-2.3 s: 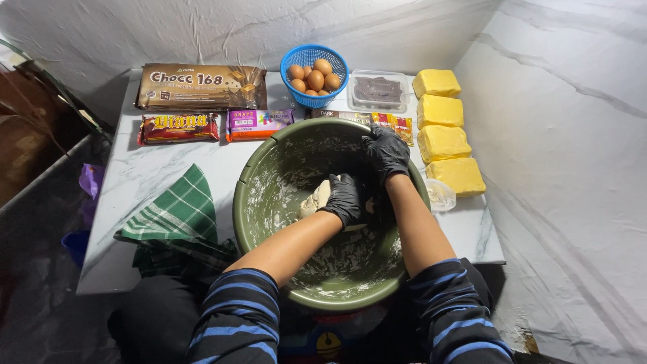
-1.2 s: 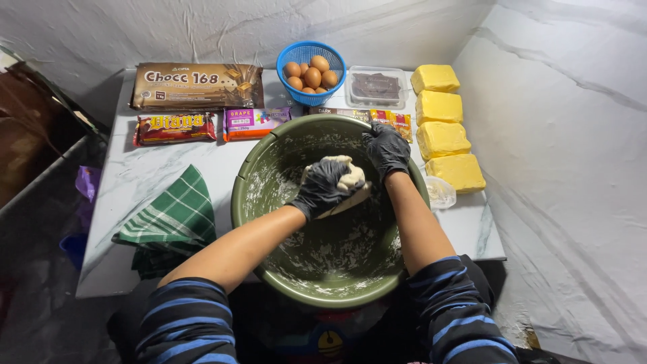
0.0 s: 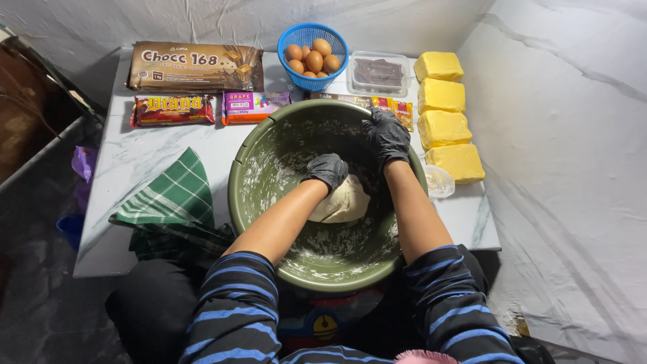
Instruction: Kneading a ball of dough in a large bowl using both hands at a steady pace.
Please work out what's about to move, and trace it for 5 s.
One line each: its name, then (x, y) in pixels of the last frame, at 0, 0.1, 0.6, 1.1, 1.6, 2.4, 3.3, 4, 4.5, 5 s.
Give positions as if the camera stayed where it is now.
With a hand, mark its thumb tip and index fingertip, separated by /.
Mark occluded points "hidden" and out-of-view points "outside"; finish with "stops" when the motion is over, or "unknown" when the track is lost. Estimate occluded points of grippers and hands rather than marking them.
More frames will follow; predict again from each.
ball of pale dough: (340, 199) (338, 197) (334, 203) (338, 194) (336, 181) (342, 202) (319, 178) (324, 187) (325, 180) (319, 172)
left hand: (346, 166)/(337, 172) (344, 163)/(335, 169) (346, 178)/(356, 162) (354, 214)/(345, 172) (354, 158)/(331, 160) (362, 170)/(356, 163) (333, 205)/(343, 158) (338, 206)/(327, 194) (335, 144)/(319, 158) (327, 133)/(315, 144)

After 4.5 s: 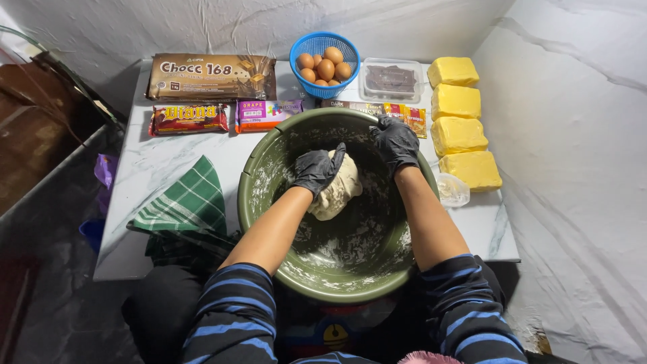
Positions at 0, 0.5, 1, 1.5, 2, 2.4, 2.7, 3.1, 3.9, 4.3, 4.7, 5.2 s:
ball of pale dough: (335, 187) (328, 180) (324, 185) (318, 199) (318, 195) (315, 190) (316, 202) (328, 217) (332, 198) (326, 197) (331, 222) (332, 212)
large green plastic bowl: (339, 204) (335, 204) (335, 205) (340, 200) (327, 203) (328, 200) (327, 199) (331, 198) (334, 198) (331, 191) stops
left hand: (344, 152)/(329, 166) (336, 140)/(325, 151) (298, 159)/(294, 166) (296, 147)/(293, 153) (283, 151)/(279, 156) (279, 172)/(278, 177) (281, 175)/(280, 179) (282, 174)/(279, 177) (279, 169)/(275, 168) (281, 174)/(278, 172) (288, 174)/(284, 171) (286, 176)/(282, 173)
right hand: (372, 127)/(376, 120) (371, 124)/(373, 120) (348, 129)/(347, 122) (305, 182)/(314, 172) (297, 175)/(310, 166) (297, 159)/(314, 163) (318, 199)/(323, 196) (324, 213)/(319, 174) (312, 164)/(322, 159) (318, 164)/(332, 175) (309, 216)/(331, 225) (303, 190)/(319, 194)

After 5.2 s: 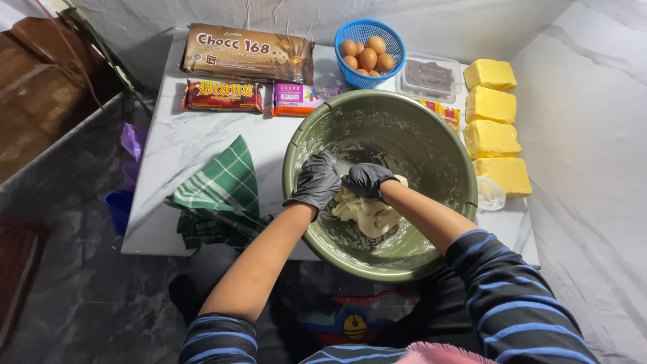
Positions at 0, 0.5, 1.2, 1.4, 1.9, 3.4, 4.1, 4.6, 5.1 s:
ball of pale dough: (370, 207) (371, 203) (354, 213) (341, 213) (354, 165) (357, 205) (351, 186) (357, 177) (360, 196)
large green plastic bowl: (380, 185) (379, 189) (381, 185) (382, 188) (381, 185) (379, 199) (379, 203) (382, 202) (383, 207)
left hand: (333, 168)/(326, 164) (343, 153)/(339, 143) (310, 129)/(303, 123) (310, 127)/(301, 123) (309, 129)/(301, 127) (314, 153)/(307, 135) (313, 154)/(308, 134) (308, 154)/(305, 134) (310, 159)/(308, 141)
right hand: (346, 183)/(360, 188) (369, 161)/(374, 162) (363, 225)/(370, 207) (321, 218)/(333, 202) (353, 144)/(358, 141) (366, 202)/(361, 184) (341, 177)/(354, 161) (352, 149)/(363, 146) (349, 193)/(365, 193)

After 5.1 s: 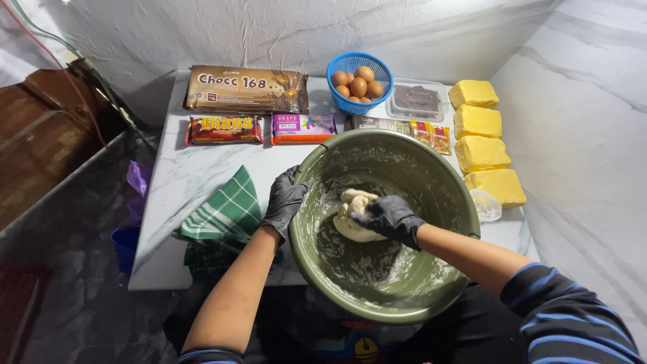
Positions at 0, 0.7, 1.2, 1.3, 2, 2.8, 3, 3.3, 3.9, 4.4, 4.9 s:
ball of pale dough: (361, 216) (360, 233) (368, 225) (365, 226) (337, 235) (338, 220) (344, 237) (354, 246) (351, 266) (337, 242) (340, 229)
large green plastic bowl: (384, 225) (388, 246) (391, 240) (389, 241) (390, 243) (392, 230) (385, 236) stops
left hand: (310, 184)/(307, 167) (318, 190)/(317, 176) (315, 190)/(313, 177) (318, 190)/(318, 176) (315, 183)/(311, 178) (319, 189)/(317, 169) (310, 195)/(309, 175) (314, 191)/(313, 171) (314, 191)/(312, 172) (304, 199)/(304, 183) (312, 192)/(311, 174)
right hand: (350, 214)/(366, 213) (333, 197)/(343, 212) (388, 195)/(392, 185) (397, 203)/(400, 211) (333, 229)/(334, 225) (345, 194)/(343, 199) (356, 218)/(364, 226) (359, 185)/(352, 192) (329, 269)/(329, 238) (314, 210)/(326, 205) (304, 244)/(312, 235)

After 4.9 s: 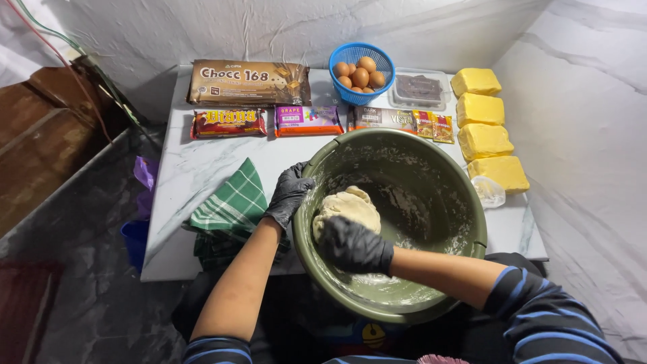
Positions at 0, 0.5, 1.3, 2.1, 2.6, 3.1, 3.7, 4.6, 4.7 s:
ball of pale dough: (347, 217) (346, 194) (398, 197) (385, 212) (371, 204) (369, 201) (367, 233) (346, 213) (347, 218)
large green plastic bowl: (389, 225) (389, 210) stops
left hand: (319, 182)/(318, 164) (322, 176)/(319, 160) (317, 176)/(314, 162) (325, 169)/(319, 155) (318, 177)/(312, 164) (315, 176)/(311, 161) (319, 173)/(315, 157) stops
right hand: (312, 231)/(320, 223) (324, 209)/(317, 188) (418, 173)/(421, 172) (374, 227)/(365, 216) (341, 170)/(355, 176) (388, 155)/(392, 171) (350, 214)/(338, 197) (330, 173)/(336, 177) (330, 176)/(337, 179)

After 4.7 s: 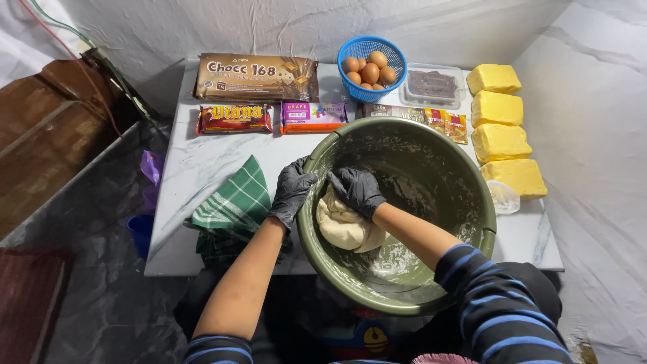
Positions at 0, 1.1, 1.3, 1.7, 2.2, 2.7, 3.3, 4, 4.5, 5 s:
ball of pale dough: (350, 219) (360, 239) (356, 229) (357, 231) (379, 261) (390, 247) (380, 219) (382, 209) (369, 206) (363, 203)
left hand: (324, 170)/(320, 152) (323, 172)/(320, 155) (325, 168)/(322, 151) (322, 168)/(320, 152) (323, 171)/(320, 155) (321, 173)/(319, 158) (322, 169)/(318, 153) (328, 172)/(325, 159) (318, 178)/(311, 169) (321, 172)/(316, 160)
right hand: (332, 176)/(341, 180) (339, 218)/(350, 218) (328, 192)/(342, 195) (324, 191)/(334, 197) (345, 246)/(345, 236) (366, 254)/(368, 242) (362, 175)/(375, 178) (355, 213)/(363, 208) (331, 206)/(346, 205) (365, 141)/(366, 149)

